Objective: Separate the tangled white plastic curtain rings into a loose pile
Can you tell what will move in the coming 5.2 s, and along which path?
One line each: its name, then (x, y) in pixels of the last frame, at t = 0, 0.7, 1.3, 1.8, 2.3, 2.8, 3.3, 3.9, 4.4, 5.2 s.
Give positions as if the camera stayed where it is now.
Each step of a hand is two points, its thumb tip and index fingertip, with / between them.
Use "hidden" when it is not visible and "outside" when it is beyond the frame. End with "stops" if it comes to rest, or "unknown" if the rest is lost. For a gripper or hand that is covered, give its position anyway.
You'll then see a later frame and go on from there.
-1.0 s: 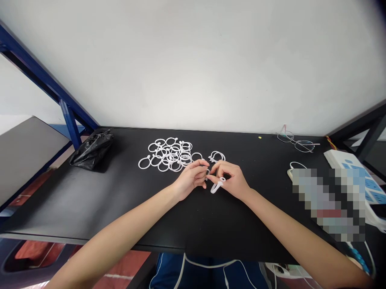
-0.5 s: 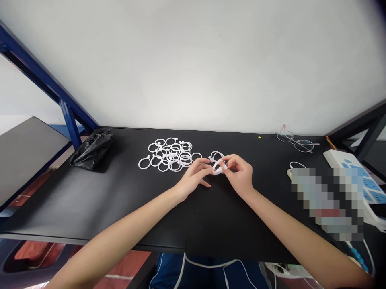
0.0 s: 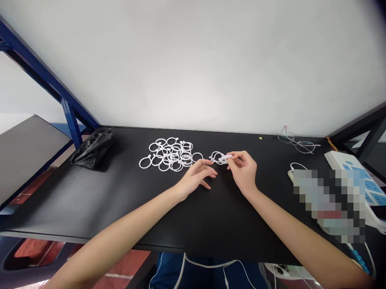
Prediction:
white plastic curtain ring: (224, 159) (224, 157) (227, 158) (220, 167) (217, 167) (216, 170) (215, 172) (215, 172) (215, 173) (206, 166)
white plastic curtain ring: (222, 161) (223, 159) (224, 173) (224, 173) hidden hidden hidden hidden hidden hidden
left hand: (213, 169)/(214, 165) (214, 169)/(214, 167) (216, 171)/(216, 169) (220, 178)/(219, 172) (216, 167)/(218, 170) (220, 174)/(221, 173) (221, 177)/(218, 175) (220, 177)/(216, 181) (221, 178)/(215, 181) (216, 169)/(214, 165)
right hand: (228, 157)/(234, 161) (229, 154)/(229, 153) (229, 155)/(229, 157) (222, 163)/(223, 169) (219, 167)/(217, 171) (218, 169)/(215, 170) (217, 168)/(216, 173) (215, 168)/(218, 176) (216, 168)/(219, 177) (225, 161)/(220, 166)

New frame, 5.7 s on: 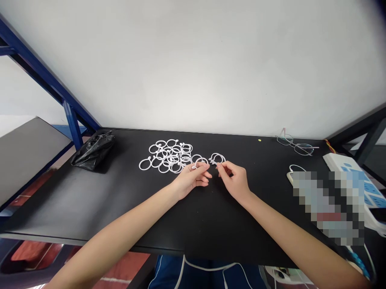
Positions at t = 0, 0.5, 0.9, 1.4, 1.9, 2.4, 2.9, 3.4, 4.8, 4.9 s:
white plastic curtain ring: (201, 164) (195, 155) (198, 150) stops
white plastic curtain ring: hidden hidden hidden (218, 174) (216, 178) (213, 169) (206, 169) stops
left hand: (209, 165)/(208, 168) (197, 156)/(204, 158) (201, 159)/(208, 162) (204, 162)/(209, 163) (209, 164)/(213, 167) (205, 173)/(209, 169) (205, 171)/(207, 169) (209, 170)/(209, 168) (217, 170)/(217, 171) (217, 171)/(218, 171)
right hand: (218, 164)/(219, 174) (212, 171)/(214, 179) (212, 174)/(208, 170) (213, 175)/(207, 168) (215, 176)/(209, 172) (212, 172)/(210, 166) (213, 173)/(211, 168) (215, 169)/(212, 168) (218, 169)/(214, 170) (219, 168)/(214, 171)

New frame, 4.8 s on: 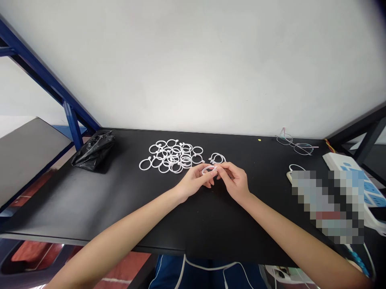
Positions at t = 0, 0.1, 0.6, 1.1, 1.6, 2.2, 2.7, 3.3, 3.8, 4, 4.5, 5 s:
white plastic curtain ring: (209, 169) (209, 170) (209, 169) (208, 170) (209, 168) (210, 167) (208, 169) (192, 159) (186, 158) stops
left hand: (217, 170)/(217, 171) (217, 171)/(218, 171) (217, 170)/(218, 172) (217, 170)/(218, 172) (216, 169)/(217, 170) (216, 169)/(215, 166) (212, 164)/(210, 175) (197, 157)/(207, 163) (191, 158)/(203, 159) (192, 159)/(204, 159) (198, 162)/(206, 163) (198, 161)/(206, 163)
right hand: (218, 168)/(214, 170) (219, 168)/(214, 171) (218, 167)/(216, 173) (218, 167)/(216, 174) (218, 167)/(215, 171) (220, 165)/(217, 168) (219, 165)/(217, 169) (217, 164)/(216, 156) (210, 171)/(209, 156) (210, 172)/(209, 156) (210, 172)/(209, 158) (216, 167)/(213, 162)

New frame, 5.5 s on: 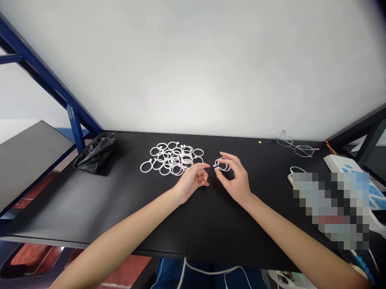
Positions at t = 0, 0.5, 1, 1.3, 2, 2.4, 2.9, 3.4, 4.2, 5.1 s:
white plastic curtain ring: (221, 165) (215, 173) (212, 174) (212, 173) (212, 173) (212, 174) (213, 175) (213, 176) (216, 175) (223, 183)
left hand: (205, 166)/(210, 167) (213, 169)/(213, 176) (211, 166)/(206, 179) (210, 165)/(211, 175) (209, 164)/(203, 181) (210, 165)/(208, 179) (211, 167)/(202, 181) (210, 169)/(211, 178) (212, 174)/(215, 175) (221, 185)/(214, 183)
right hand: (218, 169)/(217, 163) (212, 176)/(211, 167) (212, 181)/(206, 164) (211, 178)/(207, 164) (211, 178)/(206, 164) (211, 180)/(206, 166) (210, 180)/(207, 169) (211, 180)/(207, 169) (215, 174)/(212, 169) (218, 178)/(220, 187)

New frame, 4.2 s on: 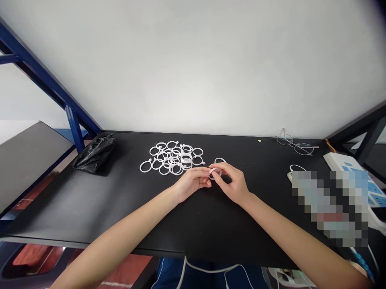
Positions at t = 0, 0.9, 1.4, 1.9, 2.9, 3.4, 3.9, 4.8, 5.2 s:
white plastic curtain ring: (215, 174) (222, 183) (223, 185) (223, 186) (198, 158) stops
white plastic curtain ring: (220, 162) (220, 162) (220, 162) (220, 162) (219, 164) (222, 170) (211, 180) (212, 189) (209, 187)
left hand: (211, 173)/(214, 174) (220, 184)/(214, 182) (221, 181)/(213, 196) (221, 182)/(212, 198) (204, 162)/(207, 166) (219, 188)/(218, 170) (221, 191)/(216, 181) (223, 201)/(219, 196) (222, 198)/(219, 188)
right hand: (214, 173)/(211, 168) (217, 177)/(219, 186) (221, 176)/(232, 190) (221, 177)/(229, 190) (217, 168)/(212, 166) (217, 171)/(215, 172) (210, 182)/(209, 180) (207, 184)/(210, 191) (212, 179)/(212, 183)

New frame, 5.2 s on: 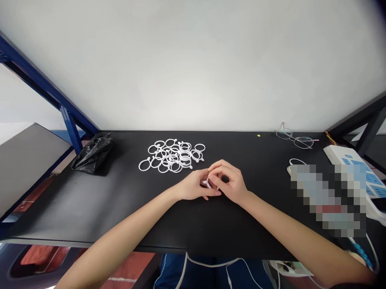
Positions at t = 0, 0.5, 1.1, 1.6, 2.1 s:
white plastic curtain ring: (208, 184) (204, 174) (198, 171) (195, 174) (193, 175)
pile of white curtain rings: (171, 156) (171, 156) (171, 156) (175, 156) (178, 159)
left hand: (221, 194)/(219, 185) (210, 174)/(215, 174) (201, 163)/(206, 162) (171, 148)/(167, 138) (180, 158)/(180, 141)
right hand: (211, 176)/(211, 180) (220, 165)/(217, 170) (219, 166)/(216, 172) (205, 173)/(209, 154) (177, 169)/(182, 144)

